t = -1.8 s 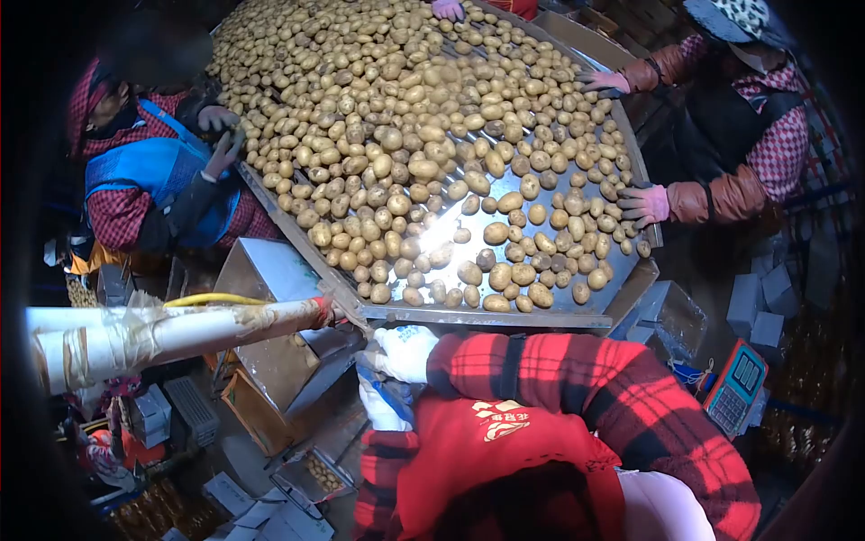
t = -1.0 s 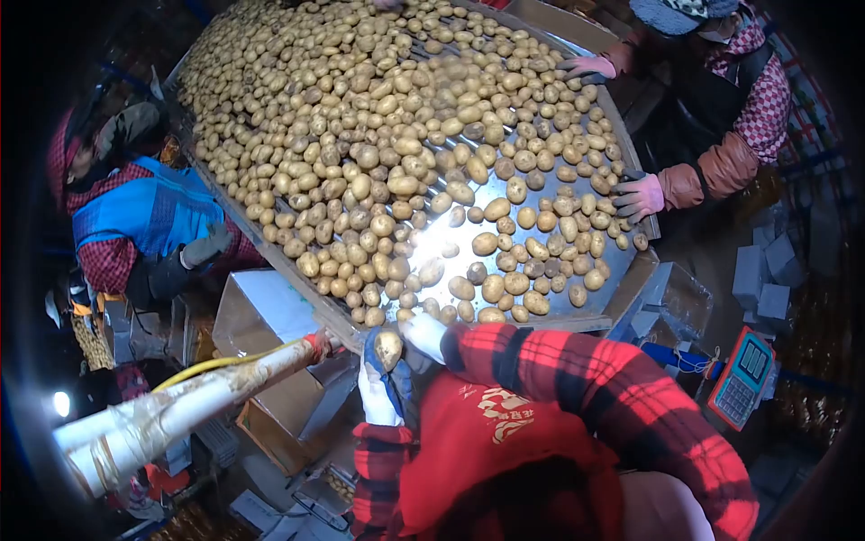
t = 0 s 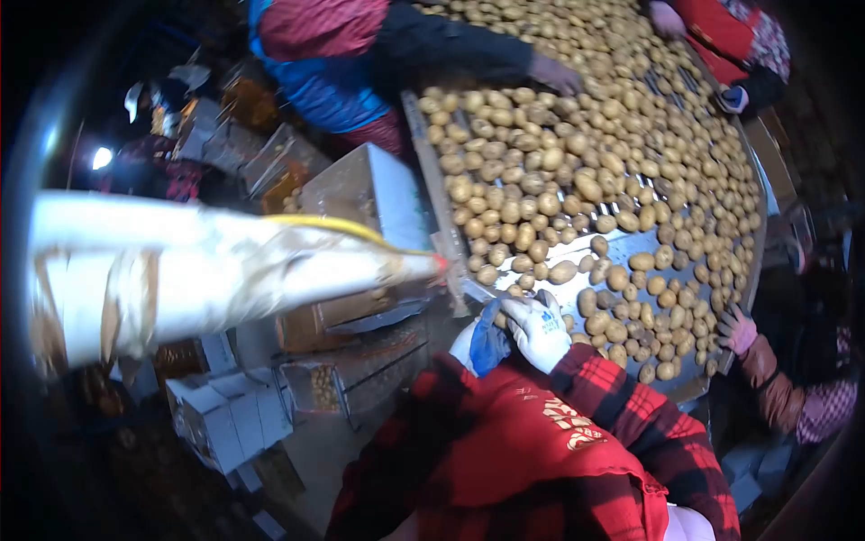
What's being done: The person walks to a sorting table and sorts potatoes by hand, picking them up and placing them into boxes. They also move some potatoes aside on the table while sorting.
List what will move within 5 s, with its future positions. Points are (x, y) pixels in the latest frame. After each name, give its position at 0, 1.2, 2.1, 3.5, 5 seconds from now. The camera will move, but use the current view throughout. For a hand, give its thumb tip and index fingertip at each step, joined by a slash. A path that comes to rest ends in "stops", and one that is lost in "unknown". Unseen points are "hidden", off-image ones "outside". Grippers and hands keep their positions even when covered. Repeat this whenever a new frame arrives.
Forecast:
yellow potato: (501, 319) (304, 284) hidden hidden hidden
left hand: (493, 302)/(512, 298) (292, 274)/(294, 268) (396, 284)/(412, 296) (552, 307)/(557, 286) (523, 324)/(532, 332)
right hand: (512, 323)/(504, 303) (534, 328)/(534, 313) (511, 335)/(516, 324) (640, 391)/(652, 371) (616, 304)/(616, 289)

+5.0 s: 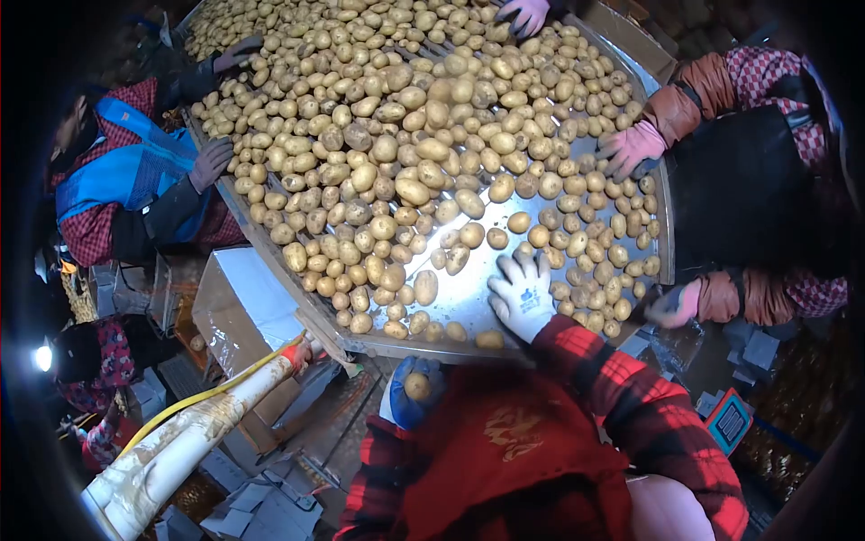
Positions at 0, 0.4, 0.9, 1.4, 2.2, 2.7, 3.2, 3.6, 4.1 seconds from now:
round yellow potato: (418, 387) (427, 373) (419, 359) (417, 360) (415, 362) (414, 362) (416, 361) (426, 368) hidden
left hand: (405, 361)/(417, 365) (428, 347)/(440, 347) (422, 333)/(432, 327) (430, 349)/(431, 342) (414, 327)/(425, 322) (412, 327)/(426, 321) (413, 327)/(425, 320) (421, 343)/(433, 322) (258, 395)/(264, 384)
right hand: (495, 292)/(486, 278) (412, 228)/(409, 194) (514, 267)/(511, 245) (467, 213)/(470, 181) (497, 330)/(489, 306) (502, 232)/(516, 198) (500, 256)/(498, 230) (466, 287)/(459, 263) (472, 386)/(459, 363)

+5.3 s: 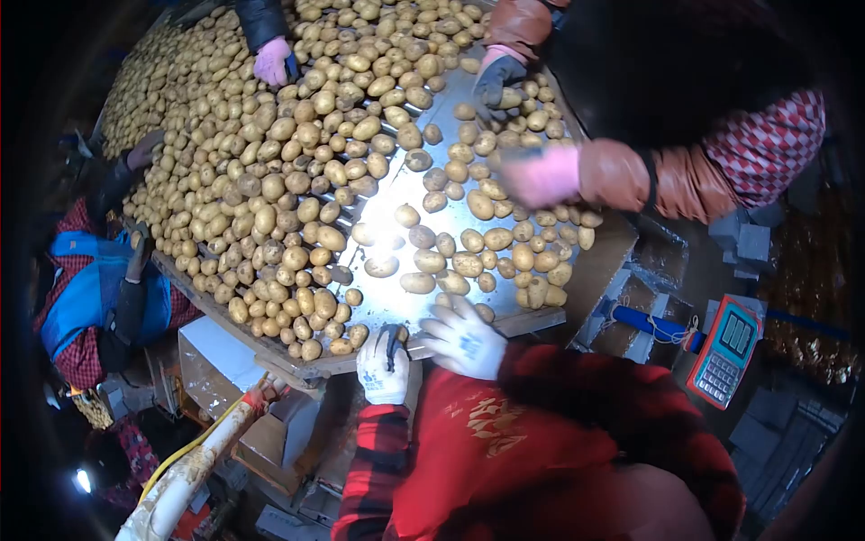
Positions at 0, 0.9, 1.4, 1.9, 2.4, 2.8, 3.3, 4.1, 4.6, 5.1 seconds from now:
long yellow potato: hidden (382, 377) (378, 395) (389, 385) (397, 388) (391, 393) (385, 392) (388, 390) (399, 378) (396, 371)
oval yellow potato: hidden (352, 229) (388, 372) (403, 362) (409, 364) (400, 367) (393, 367) (396, 364) (402, 352) (382, 355)
left hand: (397, 350)/(387, 330) (355, 357)/(370, 348) (362, 365)/(384, 342) (376, 350)/(401, 330) (383, 352)/(406, 332) (373, 359)/(395, 337) (370, 361)/(390, 337) (370, 359)/(392, 335) (376, 339)/(403, 329) (363, 336)/(401, 313)
right hand: (437, 355)/(421, 334) (371, 266)/(352, 261) (413, 380)/(394, 359) (532, 349)/(541, 321) (469, 286)/(492, 257) (454, 290)/(454, 283) (517, 320)/(514, 296) (422, 309)/(419, 273) (483, 268)/(470, 244) (451, 251)/(460, 213)

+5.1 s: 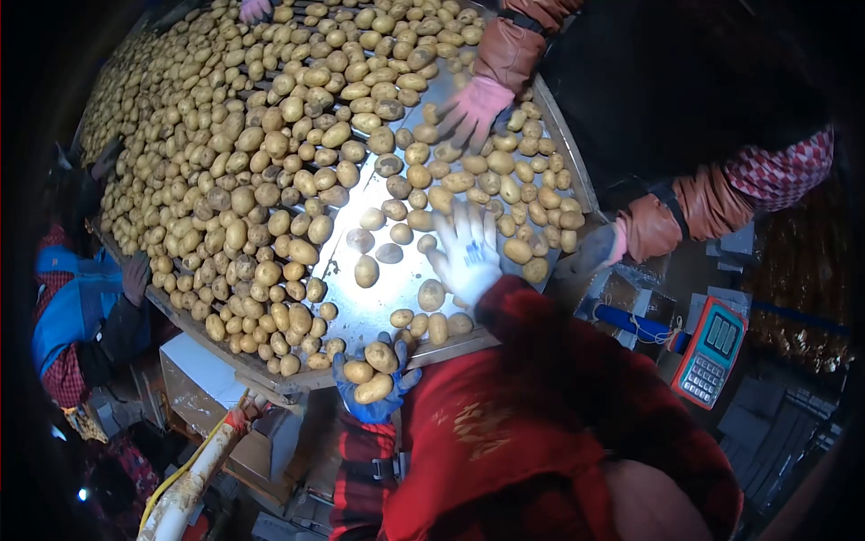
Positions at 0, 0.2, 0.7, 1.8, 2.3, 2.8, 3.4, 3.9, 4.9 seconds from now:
long yellow potato: (373, 388) (372, 403) (353, 417) (282, 514) hidden hidden hidden hidden hidden
oval yellow potato: (358, 372) (356, 386) (340, 399) (272, 513) hidden hidden hidden hidden hidden
oval yellow potato: (381, 357) (377, 369) (360, 383) (270, 503) hidden hidden hidden hidden hidden
left hand: (338, 353)/(376, 329) (331, 366)/(360, 345) (313, 386)/(338, 362) (265, 513)/(258, 507) (282, 462)/(284, 450) (314, 364)/(300, 351) (308, 359)/(297, 350) (312, 360)/(301, 349) (317, 366)/(304, 351)
right hand: (424, 263)/(433, 222) (382, 301)/(388, 254) (439, 242)/(428, 223) (326, 488)/(301, 480) (436, 424)/(434, 404) (449, 302)/(457, 270) (322, 220)/(331, 182) (398, 348)/(384, 330) (459, 370)/(448, 349)

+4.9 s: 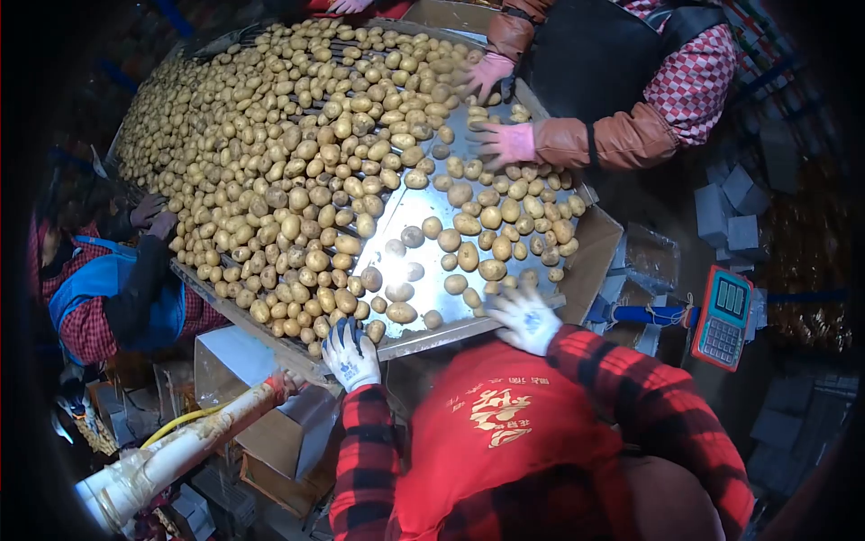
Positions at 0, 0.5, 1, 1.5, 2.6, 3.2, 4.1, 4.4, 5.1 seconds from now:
small yellow potato: (401, 312) (402, 313) (381, 362) (384, 359) hidden (386, 365) (362, 328) (353, 314) (365, 376)
left hand: (361, 337)/(349, 322) (399, 325)/(406, 315) (374, 346)/(375, 326) (370, 336)/(374, 323) (398, 354)/(381, 327) (376, 340)/(383, 326) (345, 273)/(368, 262) (352, 300)/(357, 286) (350, 357)/(363, 358)
right hand: (500, 334)/(489, 311) (443, 250)/(439, 245) (377, 301)/(359, 279) (458, 302)/(442, 287) (336, 194)/(331, 170) (418, 282)/(396, 263) (350, 210)/(337, 202) (354, 210)/(343, 207) (388, 291)/(365, 278)

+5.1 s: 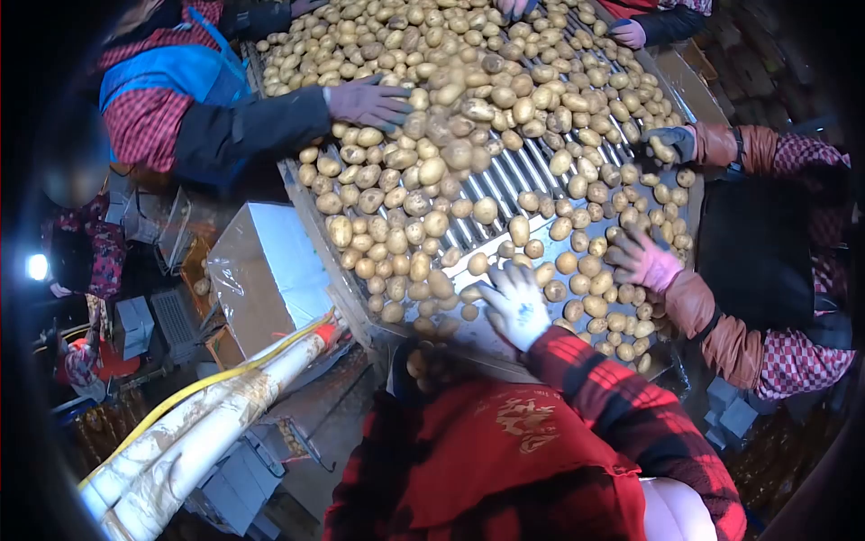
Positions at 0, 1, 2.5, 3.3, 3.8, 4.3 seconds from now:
small yellow potato: (416, 365) (439, 396) (448, 343) (440, 341) (464, 329) (460, 338)
small yellow potato: hidden (471, 383) (471, 343) (463, 344) (486, 333) (480, 341)
left hand: (418, 346)/(431, 354) (451, 372)/(471, 357) (441, 310)/(475, 301) (440, 309)/(468, 292) (464, 299)/(494, 289) (462, 306)/(490, 294)
right hand: (493, 308)/(483, 285) (487, 383)/(482, 368) (507, 339)/(502, 319) (521, 262)/(525, 233) (500, 315)/(490, 292) (619, 216)/(620, 193)

